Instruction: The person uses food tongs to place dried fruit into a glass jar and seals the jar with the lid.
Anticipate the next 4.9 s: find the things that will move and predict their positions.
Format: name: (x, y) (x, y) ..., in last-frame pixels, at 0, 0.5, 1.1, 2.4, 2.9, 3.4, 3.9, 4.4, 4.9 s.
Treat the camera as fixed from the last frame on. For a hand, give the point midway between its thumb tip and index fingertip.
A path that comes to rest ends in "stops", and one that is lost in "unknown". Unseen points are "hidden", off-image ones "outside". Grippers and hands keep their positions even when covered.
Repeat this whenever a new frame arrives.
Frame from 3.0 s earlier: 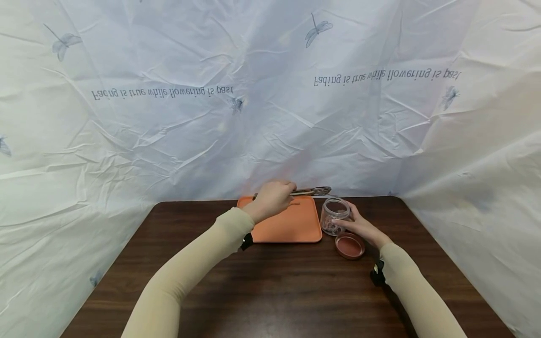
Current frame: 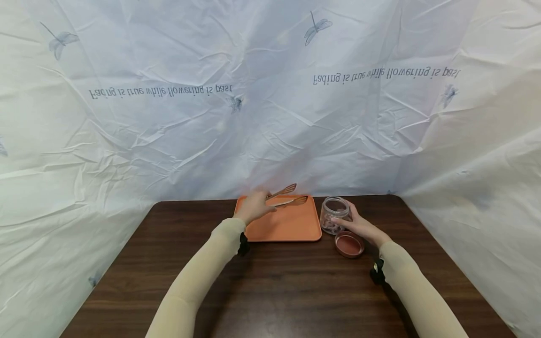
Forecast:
metal food tongs: (274, 200) (268, 206) (266, 207) (262, 194) (260, 175) (273, 177) (292, 189) (299, 197) (305, 200)
thin dried fruit strip: (291, 204) (291, 204) (293, 203) (291, 187) (294, 162) (312, 168) (334, 189) hidden hidden
left hand: (277, 205) (271, 211) (268, 213) (264, 198) (262, 179) (276, 180) (294, 193) (301, 202) (309, 205)

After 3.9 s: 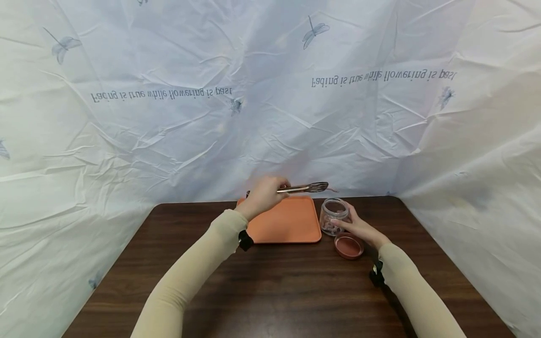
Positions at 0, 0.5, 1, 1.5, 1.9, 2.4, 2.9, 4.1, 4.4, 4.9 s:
metal food tongs: (291, 190) (299, 198) (305, 201) (305, 202) (304, 198) (279, 193) (245, 192) (241, 226) stops
left hand: (293, 193) (300, 203) (308, 206) (309, 206) (307, 203) (279, 198) (246, 196) (240, 232) stops

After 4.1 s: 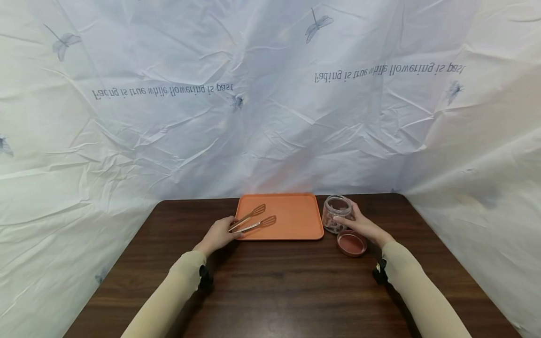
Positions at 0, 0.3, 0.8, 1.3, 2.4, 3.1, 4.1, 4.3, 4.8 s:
clear glass jar: (336, 215) (336, 215) (336, 215) (337, 215) (360, 215) (383, 221) (392, 224) stops
left hand: (242, 230) (242, 230) (243, 230) (244, 230) (270, 216) (317, 222) (357, 245) stops
right hand: (346, 209) (345, 209) (345, 209) (346, 209) (370, 210) (395, 216) (406, 219) stops

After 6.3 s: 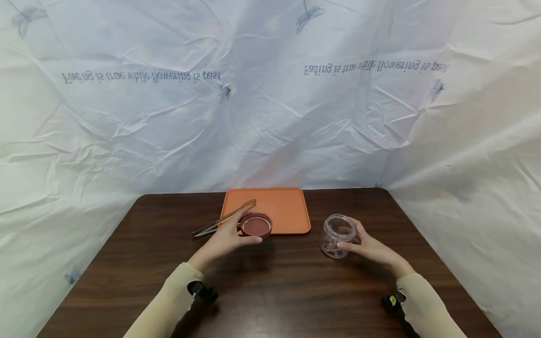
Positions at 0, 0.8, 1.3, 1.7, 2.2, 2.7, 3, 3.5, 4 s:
clear glass jar: (338, 236) (301, 246) (290, 249) (291, 251) (291, 255) stops
reddish-brown round jar lid: (255, 226) (251, 228) (262, 231) (271, 228) (295, 240) stops
left hand: (259, 222) (256, 227) (267, 231) (280, 228) (304, 243) (310, 246) (309, 246) (299, 244) (299, 243)
right hand: (347, 231) (307, 241) (295, 244) stops

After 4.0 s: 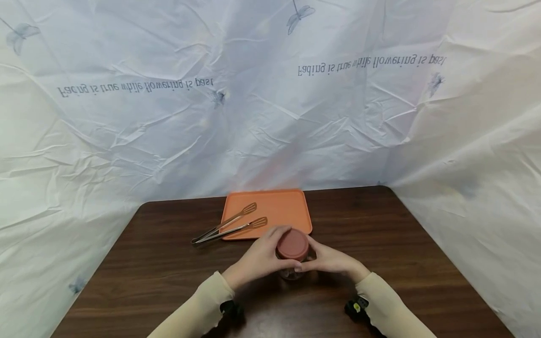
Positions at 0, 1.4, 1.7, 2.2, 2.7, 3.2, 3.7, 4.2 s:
clear glass jar: (292, 263) (293, 263) (292, 263) (291, 266) (287, 271) (286, 274) stops
reddish-brown round jar lid: (292, 244) (293, 246) (292, 246) (291, 249) (288, 255) (286, 257) stops
left hand: (299, 247) (297, 246) (300, 247) (298, 249) (297, 258) (292, 257) (292, 261) (288, 260)
right hand: (297, 249) (298, 249) (297, 250) (294, 253) (291, 259) (288, 263) stops

